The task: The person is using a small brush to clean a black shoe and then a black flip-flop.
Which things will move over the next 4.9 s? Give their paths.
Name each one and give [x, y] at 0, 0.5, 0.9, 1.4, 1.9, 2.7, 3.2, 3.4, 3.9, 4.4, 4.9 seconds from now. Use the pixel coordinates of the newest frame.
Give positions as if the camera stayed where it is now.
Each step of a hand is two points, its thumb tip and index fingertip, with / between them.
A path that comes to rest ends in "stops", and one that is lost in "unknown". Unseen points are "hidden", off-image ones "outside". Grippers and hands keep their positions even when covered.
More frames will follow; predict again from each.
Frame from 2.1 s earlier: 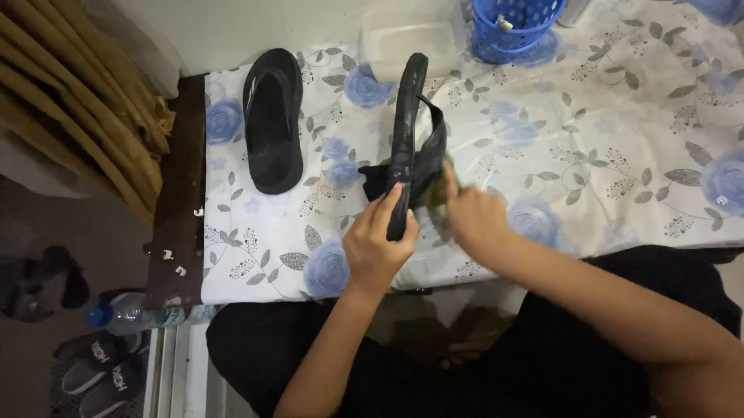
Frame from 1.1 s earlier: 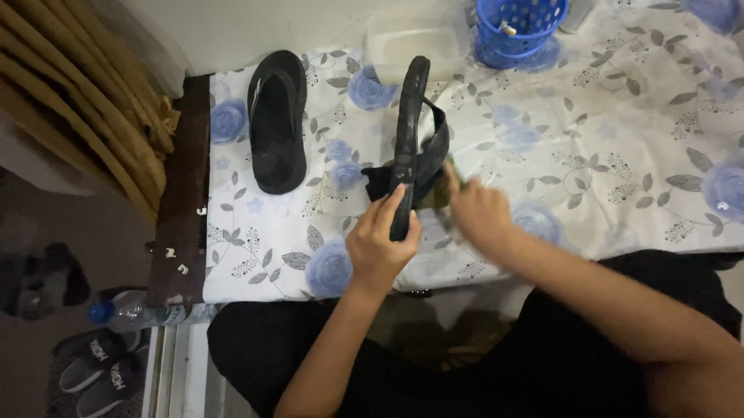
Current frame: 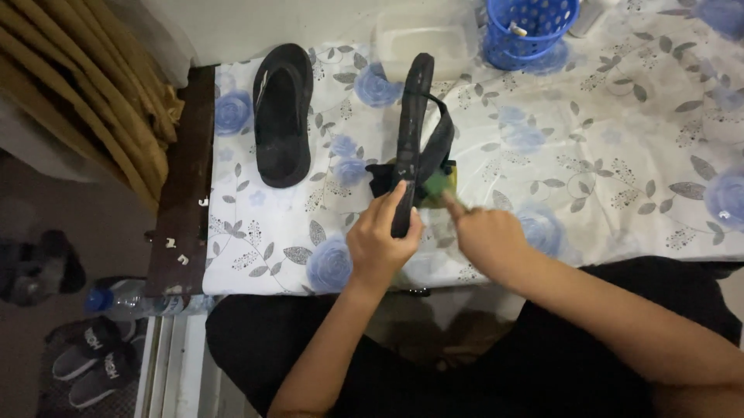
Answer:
small green brush: [451, 202] [441, 213] [463, 174] [463, 162] [441, 209] [459, 187] [443, 208] [464, 161] [461, 187] [437, 213] [434, 211]
black flip-flop: [414, 144] [412, 143] [415, 143] [414, 144] [411, 142] [414, 142] [414, 143] [413, 143] [417, 146] [406, 168] [407, 170]
right hand: [467, 220]/[447, 196] [457, 238]/[438, 207] [472, 194]/[456, 154] [475, 184]/[454, 146] [450, 232]/[443, 214] [470, 204]/[455, 176] [450, 233]/[441, 203] [483, 177]/[455, 139] [470, 205]/[454, 166] [434, 245]/[440, 201] [435, 234]/[431, 191]

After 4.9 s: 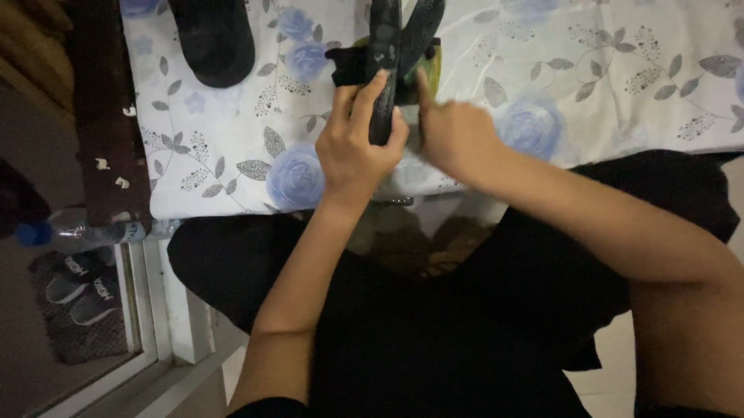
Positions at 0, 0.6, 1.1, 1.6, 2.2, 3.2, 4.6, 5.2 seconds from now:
small green brush: [428, 95] [450, 50] [461, 35] [460, 56] [450, 78] [436, 87] [436, 84] [461, 40]
right hand: [428, 126]/[424, 67] [459, 70]/[443, 20] [473, 61]/[454, 4] [475, 78]/[455, 24] [463, 105]/[444, 49] [438, 130]/[426, 64] [435, 133]/[427, 62] [478, 78]/[448, 13]

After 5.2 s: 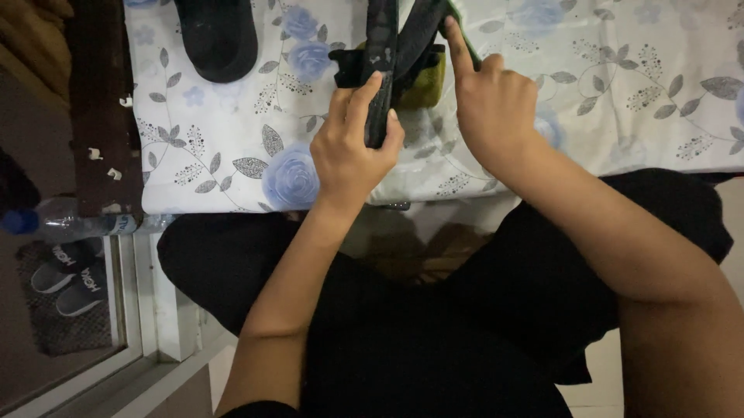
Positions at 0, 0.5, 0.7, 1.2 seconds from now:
small green brush: [467, 44] [456, 63] [472, 34] [457, 72]
right hand: [482, 83]/[456, 16] [475, 93]/[448, 35] [490, 63]/[456, 1] [471, 100]/[446, 42]

